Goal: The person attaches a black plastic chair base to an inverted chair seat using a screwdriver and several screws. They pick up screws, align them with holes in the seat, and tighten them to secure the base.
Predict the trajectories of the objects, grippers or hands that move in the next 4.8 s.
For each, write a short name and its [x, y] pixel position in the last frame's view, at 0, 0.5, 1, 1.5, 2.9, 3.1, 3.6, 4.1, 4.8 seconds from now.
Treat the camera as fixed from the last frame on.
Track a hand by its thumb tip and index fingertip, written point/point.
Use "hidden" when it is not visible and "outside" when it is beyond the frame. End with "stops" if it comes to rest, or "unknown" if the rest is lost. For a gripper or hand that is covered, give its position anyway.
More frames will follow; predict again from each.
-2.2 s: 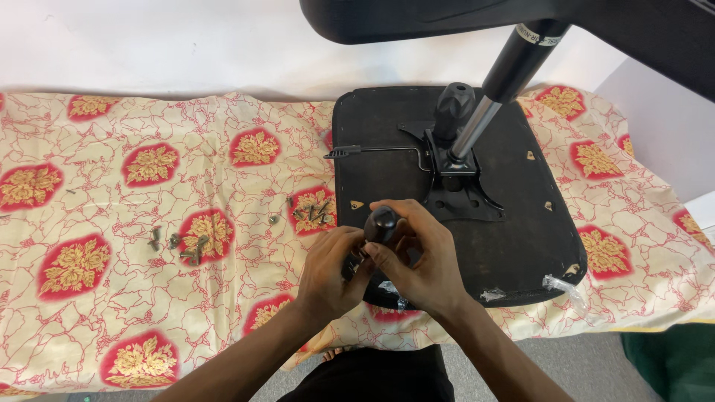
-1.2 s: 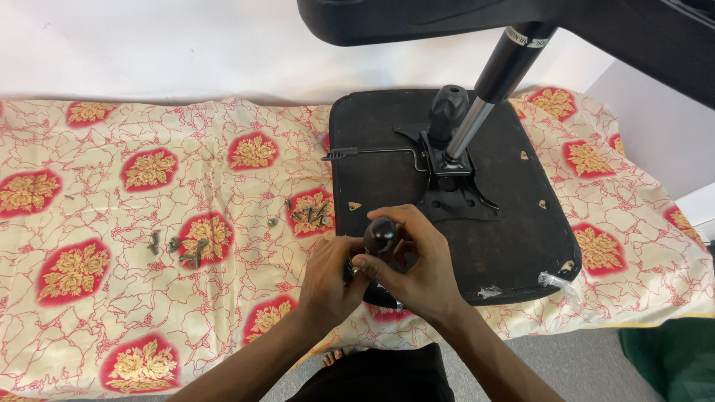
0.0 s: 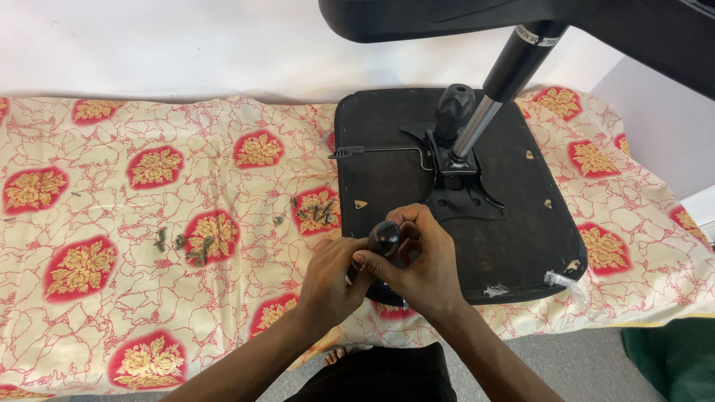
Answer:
black-handled screwdriver: [379, 242] [375, 243] [378, 238] [384, 242] [384, 236] [388, 237] [388, 236] [394, 236] [385, 237]
left hand: [375, 267]/[373, 244] [378, 267]/[371, 241] [378, 266]/[376, 246] [377, 269]/[379, 245] [388, 262]/[379, 235] [387, 261]/[374, 241] [385, 273]/[373, 252] [368, 276]/[365, 269] [366, 273]/[362, 267]
right hand: [357, 256]/[390, 224] [357, 258]/[381, 224] [366, 251]/[383, 222] [378, 262]/[376, 225] [374, 249]/[387, 217] [371, 244]/[405, 220] [369, 245]/[395, 222] [368, 248]/[390, 202] [373, 248]/[385, 216]

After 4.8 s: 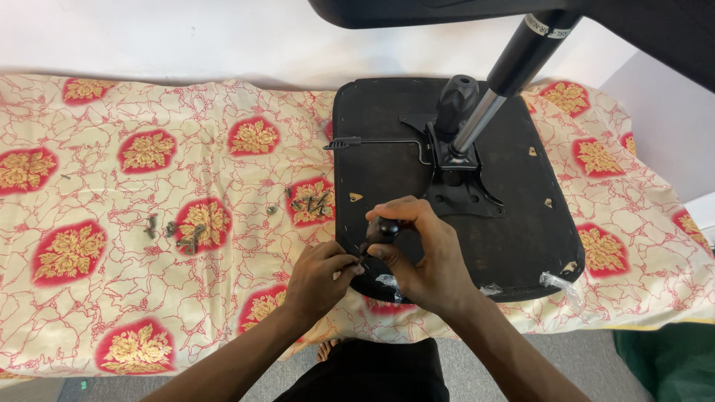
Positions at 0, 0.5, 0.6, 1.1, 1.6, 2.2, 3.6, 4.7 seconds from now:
black-handled screwdriver: [380, 234] [371, 223] [374, 224] [366, 246] [373, 238] [374, 244] [374, 231] [372, 240]
right hand: [367, 245]/[380, 213] [351, 230]/[376, 194] [357, 238]/[371, 193] [357, 262]/[357, 229] [356, 250]/[363, 209] [374, 257]/[364, 231] [380, 243]/[367, 214] [361, 246]/[366, 220]

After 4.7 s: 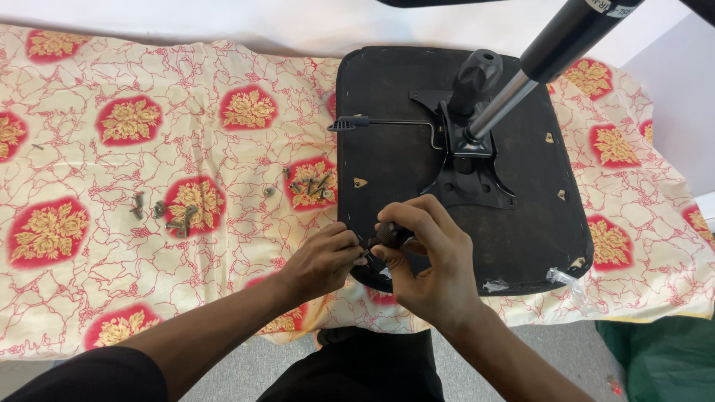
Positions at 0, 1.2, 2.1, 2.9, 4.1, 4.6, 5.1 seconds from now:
black-handled screwdriver: [385, 238] [424, 222] [404, 230] [412, 230] stops
small metal screw: hidden hidden hidden [309, 184] [368, 189] [374, 177] [371, 183]
left hand: [362, 262]/[360, 258] [361, 255]/[361, 248] [334, 198]/[332, 194] [308, 184]/[306, 186] [364, 194]/[365, 185] [366, 200]/[357, 185] [366, 196]/[357, 185]
right hand: [372, 244]/[381, 216] [445, 183]/[460, 177] [377, 202]/[400, 166] [376, 210]/[398, 172] [373, 195]/[376, 186] [377, 187]/[378, 174] [376, 184]/[373, 173]

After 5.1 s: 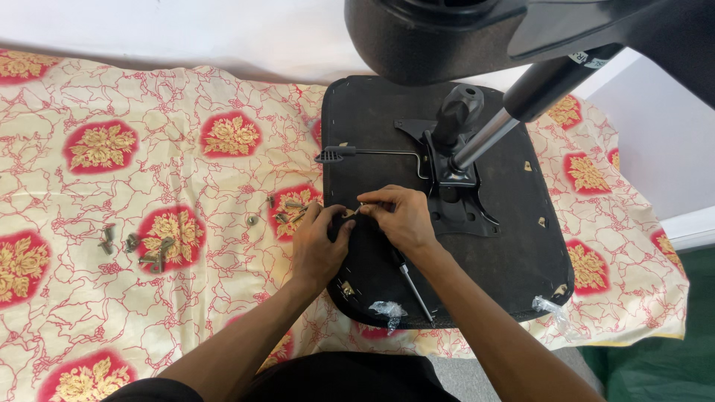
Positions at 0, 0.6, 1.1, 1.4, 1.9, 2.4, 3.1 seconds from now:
left hand: [352, 222]/[343, 211] [350, 216]/[344, 208] [350, 216]/[344, 206] [352, 219]/[345, 208] [352, 220]/[340, 205] [352, 220]/[339, 205] [351, 221]/[337, 198]
right hand: [362, 210]/[359, 199] [353, 209]/[346, 199] [350, 210]/[352, 203] [347, 211]/[358, 207] [344, 207]/[360, 213] [344, 214]/[346, 210] [341, 204]/[355, 213]

